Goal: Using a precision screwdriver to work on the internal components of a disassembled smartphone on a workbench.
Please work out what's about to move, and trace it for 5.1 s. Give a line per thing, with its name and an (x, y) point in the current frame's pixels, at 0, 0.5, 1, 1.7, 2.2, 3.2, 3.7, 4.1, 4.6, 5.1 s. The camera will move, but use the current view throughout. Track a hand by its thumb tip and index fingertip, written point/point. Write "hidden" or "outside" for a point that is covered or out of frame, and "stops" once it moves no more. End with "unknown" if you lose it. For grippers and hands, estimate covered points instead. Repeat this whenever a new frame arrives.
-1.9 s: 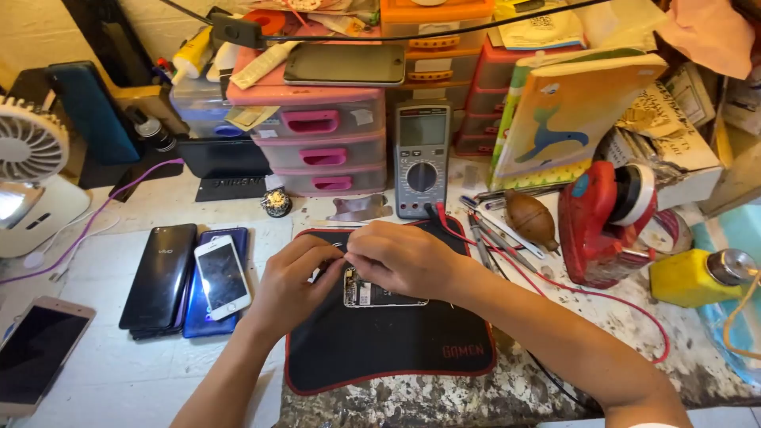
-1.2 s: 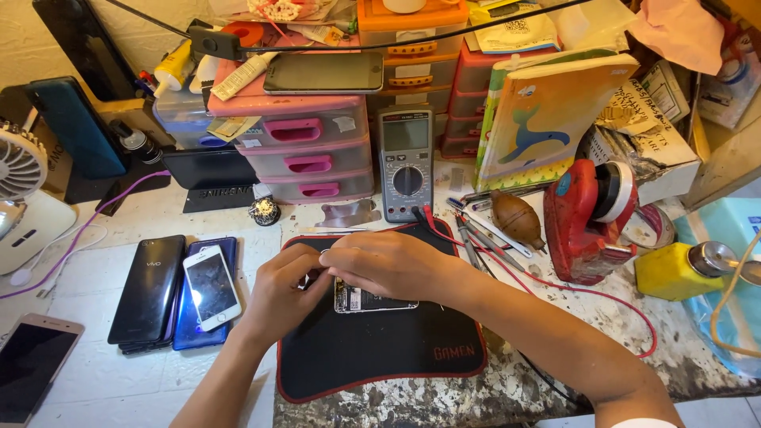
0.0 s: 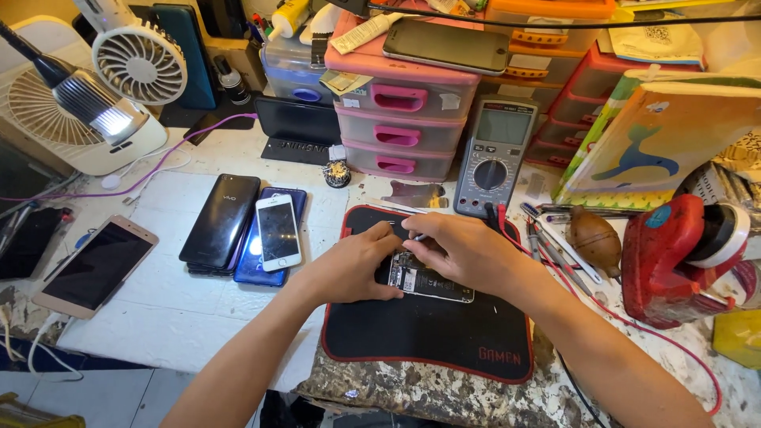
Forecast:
silver precision screwdriver: (419, 237) (421, 243) (423, 243) (422, 243) (421, 243) (434, 236) (435, 238) (435, 237) (427, 234) (429, 232)
left hand: (395, 297)/(396, 252) (399, 284)/(407, 236) (402, 286)/(410, 237) (403, 287)/(410, 238) (404, 287)/(411, 240) (393, 292)/(399, 248) (398, 253)/(402, 242) (398, 248)/(403, 246) (402, 248)/(406, 241) (393, 291)/(393, 251)
right hand: (413, 248)/(406, 229) (410, 252)/(410, 239) (410, 249)/(418, 237) (409, 248)/(416, 236) (410, 247)/(417, 235) (417, 244)/(426, 228) (417, 241)/(428, 229) (415, 239)/(429, 226) (413, 244)/(416, 222) (416, 242)/(417, 222)

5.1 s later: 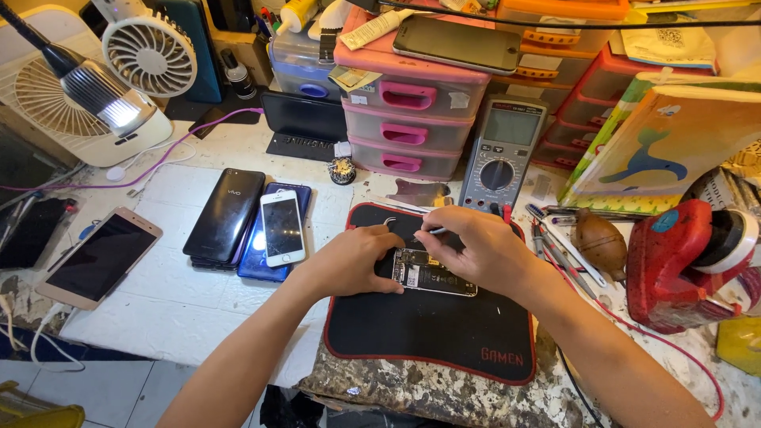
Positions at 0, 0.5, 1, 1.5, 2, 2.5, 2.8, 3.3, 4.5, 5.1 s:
disassembled smartphone: (435, 273) (434, 275) (433, 275) (433, 275) (433, 275) (433, 275) (434, 276) (430, 257) (425, 254) (432, 260)
silver precision screwdriver: (436, 231) (424, 228) (420, 232) (420, 237) (421, 236) (419, 237) (423, 237) (437, 236) (433, 238) (435, 230)
left hand: (397, 289)/(398, 249) (395, 293)/(396, 255) (388, 244)/(391, 233) (400, 254)/(403, 245) (400, 250)/(402, 247) (404, 261)/(401, 234) (395, 292)/(396, 253) (392, 271)/(407, 224) (386, 264)/(402, 219) (394, 277)/(403, 231)
right hand: (423, 241)/(425, 221) (418, 237)/(416, 223) (414, 242)/(410, 225) (414, 251)/(410, 230) (414, 251)/(410, 230) (414, 248)/(409, 228) (415, 248)/(413, 228) (422, 239)/(436, 231) (417, 235)/(425, 227) (417, 235)/(427, 220)

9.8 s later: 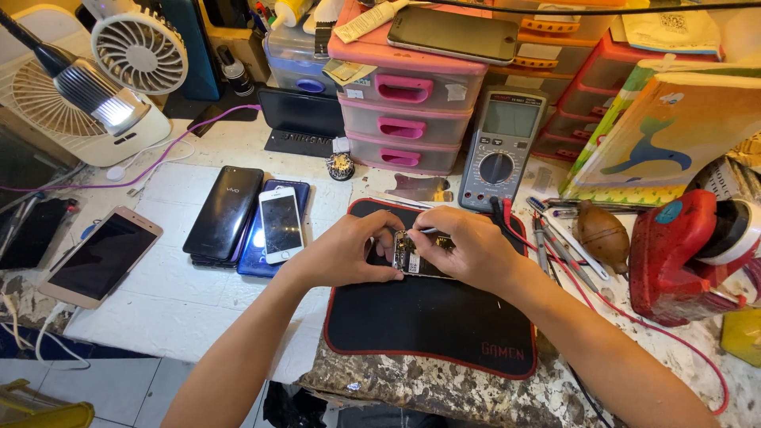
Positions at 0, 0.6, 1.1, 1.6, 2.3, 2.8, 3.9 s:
silver precision screwdriver: (427, 229) (424, 233) (435, 219) (443, 206) (448, 199) (450, 193) (444, 200)
left hand: (395, 278)/(402, 232) (394, 277)/(401, 233) (392, 277)/(400, 232) (390, 269)/(399, 225) (388, 263)/(401, 218) (387, 255)/(401, 210) (387, 232)/(394, 216)
right hand: (413, 243)/(419, 222) (408, 241)/(412, 225) (418, 227)/(432, 204) (436, 210)/(457, 181) (443, 201)/(464, 173) (455, 186)/(464, 167) (446, 196)/(456, 171)

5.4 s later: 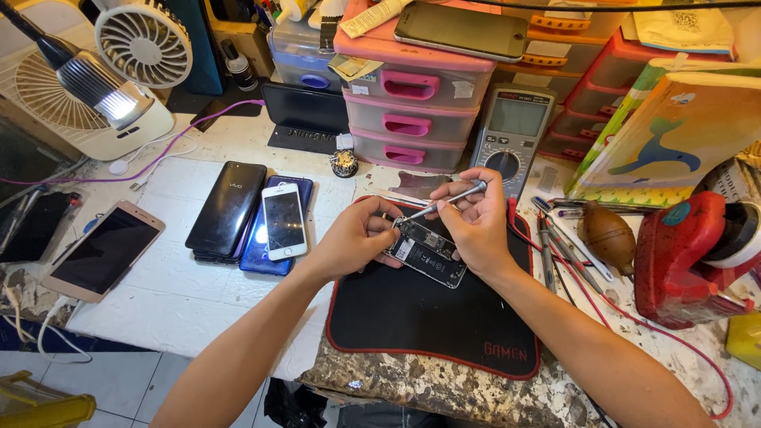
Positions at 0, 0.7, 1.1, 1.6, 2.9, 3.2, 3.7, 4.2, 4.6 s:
silver precision screwdriver: (442, 202) (442, 203) (443, 205) (440, 208) (435, 225) stops
right hand: (440, 205)/(465, 174) (438, 206)/(463, 177) (439, 207)/(464, 178) (433, 211)/(457, 187) (416, 225)/(434, 214) (417, 225)/(433, 214) (414, 229)/(429, 218) stops

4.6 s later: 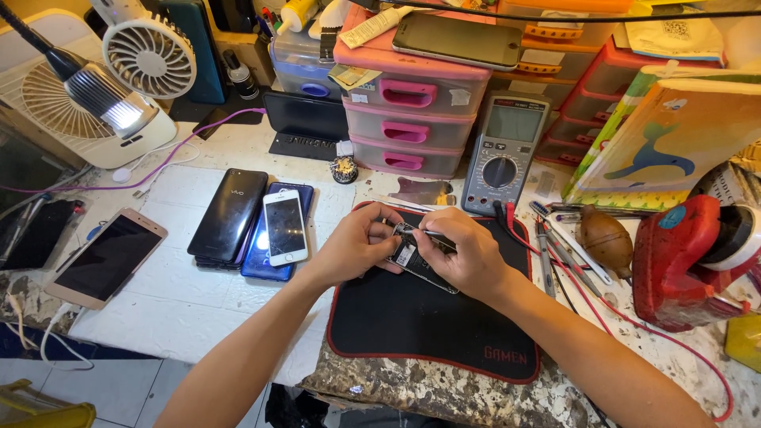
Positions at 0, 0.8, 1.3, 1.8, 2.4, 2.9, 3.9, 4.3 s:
disassembled smartphone: (424, 258) (424, 258) (422, 258) (423, 257) (432, 267) (440, 278) stops
silver precision screwdriver: (433, 232) (432, 231) (412, 239) (417, 240) (435, 226) (424, 228) (363, 198) (363, 199)
left hand: (400, 243)/(402, 224) (401, 245)/(402, 224) (399, 244)/(402, 224) (398, 244)/(402, 224) (399, 250)/(402, 232) (399, 251)/(401, 233) (373, 196)/(380, 197) (376, 198)/(383, 200)
right hand: (415, 234)/(427, 224) (416, 232)/(428, 223) (411, 253)/(413, 252) (412, 252)/(423, 253) (422, 227)/(442, 221) (417, 234)/(416, 223) (418, 214)/(415, 198) (412, 220)/(411, 205)

